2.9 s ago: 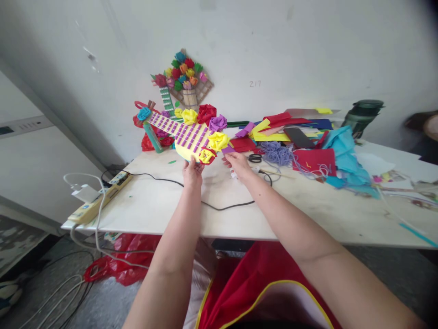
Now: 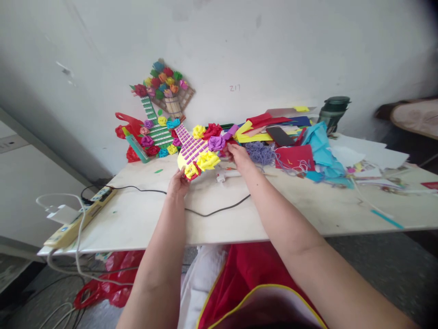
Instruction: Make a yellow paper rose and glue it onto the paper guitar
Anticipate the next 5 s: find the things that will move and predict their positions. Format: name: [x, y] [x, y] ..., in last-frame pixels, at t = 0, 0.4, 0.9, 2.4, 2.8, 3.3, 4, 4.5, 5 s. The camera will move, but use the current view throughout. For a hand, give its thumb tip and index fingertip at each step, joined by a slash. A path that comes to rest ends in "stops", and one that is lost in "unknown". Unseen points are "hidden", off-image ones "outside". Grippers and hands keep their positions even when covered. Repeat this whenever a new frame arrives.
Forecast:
yellow and purple paper guitar with roses: [192, 147] [192, 148] [190, 147] [196, 148] [197, 149] [192, 149] [188, 148] [181, 145] [169, 141]
left hand: [186, 168]/[185, 164] [186, 169]/[185, 165] [185, 169]/[183, 164] [189, 169]/[189, 164] [190, 169]/[190, 164] [187, 168]/[187, 164] [184, 168]/[182, 163] [182, 166]/[181, 164] [179, 163]/[176, 161]
right hand: [225, 143]/[226, 151] [250, 129]/[244, 138] unknown

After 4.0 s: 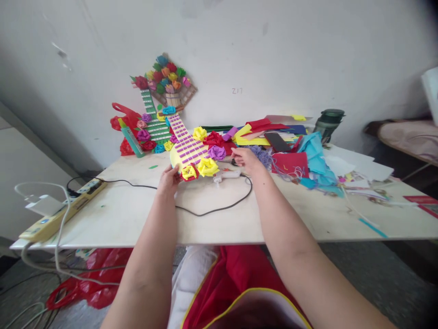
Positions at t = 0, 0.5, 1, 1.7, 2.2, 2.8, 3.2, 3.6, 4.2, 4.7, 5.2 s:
yellow and purple paper guitar with roses: [186, 146] [179, 142] [167, 137] [174, 137] [177, 140] [180, 143] [175, 138] [178, 142] [167, 144] [177, 142] [169, 146]
left hand: [180, 166]/[179, 161] [178, 163]/[177, 161] [176, 160]/[173, 158] [180, 160]/[177, 158] [182, 160]/[180, 157] [185, 162]/[180, 159] [187, 162]/[178, 162] [189, 164]/[180, 165] [186, 161]/[178, 158] [195, 163]/[186, 159] [186, 162]/[180, 160]
right hand: [231, 149]/[234, 156] [252, 143]/[251, 150] unknown

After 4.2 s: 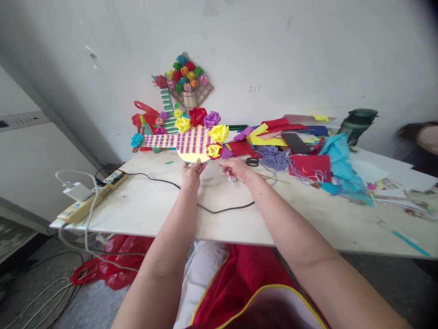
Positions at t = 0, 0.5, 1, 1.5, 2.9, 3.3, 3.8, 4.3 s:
yellow and purple paper guitar with roses: [185, 141] [194, 138] [186, 143] [188, 141] [190, 141] [183, 143] [193, 139] [200, 135]
left hand: [202, 158]/[194, 154] [211, 160]/[202, 155] [203, 158]/[196, 157] [204, 158]/[197, 156] [203, 158]/[197, 156] [199, 158]/[193, 157] [208, 158]/[201, 153] [216, 159]/[206, 157]
right hand: [219, 164]/[223, 167] [209, 163]/[215, 168] [233, 151]/[231, 152] [221, 158]/[222, 159] [219, 161]/[219, 163] [234, 153]/[233, 156] [212, 159]/[216, 164] [215, 159]/[219, 165]

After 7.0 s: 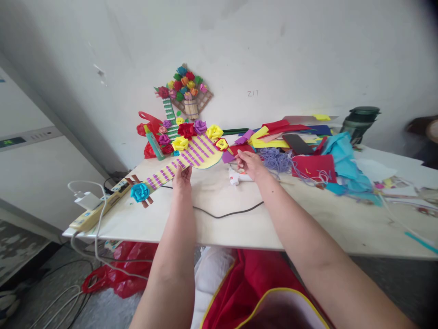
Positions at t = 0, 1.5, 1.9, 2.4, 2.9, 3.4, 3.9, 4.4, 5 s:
yellow and purple paper guitar with roses: [189, 157] [189, 164] stops
left hand: [179, 163]/[181, 164] [183, 170]/[183, 168] [196, 169]/[196, 170] [229, 156]/[229, 165] [223, 163]/[221, 171] [217, 159]/[217, 171] [225, 163]/[222, 168] [224, 163]/[221, 168] [227, 166]/[224, 169]
right hand: [237, 151]/[238, 157] [232, 155]/[234, 159] [235, 156]/[231, 158] [226, 161]/[228, 163] [220, 169]/[223, 166] [224, 164]/[222, 163] [224, 161]/[225, 159] stops

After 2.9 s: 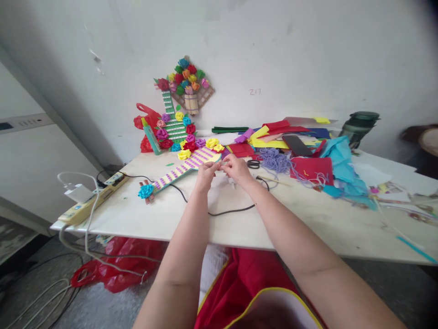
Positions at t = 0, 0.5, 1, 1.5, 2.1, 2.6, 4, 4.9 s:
left hand: [222, 161]/[220, 169] [217, 157]/[216, 169] [224, 160]/[221, 166] [224, 161]/[220, 166] [226, 164]/[223, 167] [222, 159]/[218, 168] [219, 160]/[214, 166] [213, 156]/[219, 172]
right hand: [219, 167]/[222, 163] [223, 162]/[222, 161] [224, 159]/[225, 156] [221, 159]/[223, 156] [224, 158]/[225, 154] [224, 160]/[221, 157] [226, 155]/[225, 155] [216, 165]/[215, 171]

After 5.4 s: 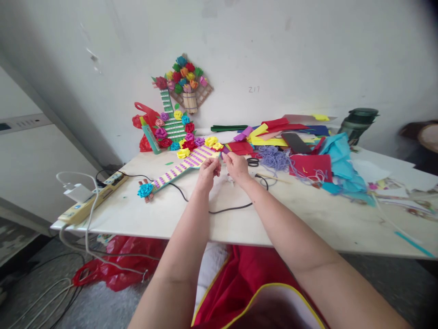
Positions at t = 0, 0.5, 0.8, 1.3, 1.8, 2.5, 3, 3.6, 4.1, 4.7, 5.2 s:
left hand: [218, 156]/[218, 165] [214, 153]/[225, 165] [219, 157]/[219, 167] [219, 158]/[217, 163] [215, 155]/[216, 162] [210, 153]/[211, 167] [215, 155]/[215, 166] [213, 153]/[214, 167] [209, 151]/[215, 167] [207, 156]/[210, 165] [200, 163]/[200, 165]
right hand: [223, 155]/[223, 163] [216, 159]/[217, 168] [217, 164]/[216, 169] [221, 158]/[219, 164] [234, 147]/[233, 157] [227, 154]/[227, 161] [217, 164]/[215, 159] [212, 163]/[214, 172] [218, 157]/[220, 163] [296, 138]/[283, 142] [269, 144]/[268, 149]

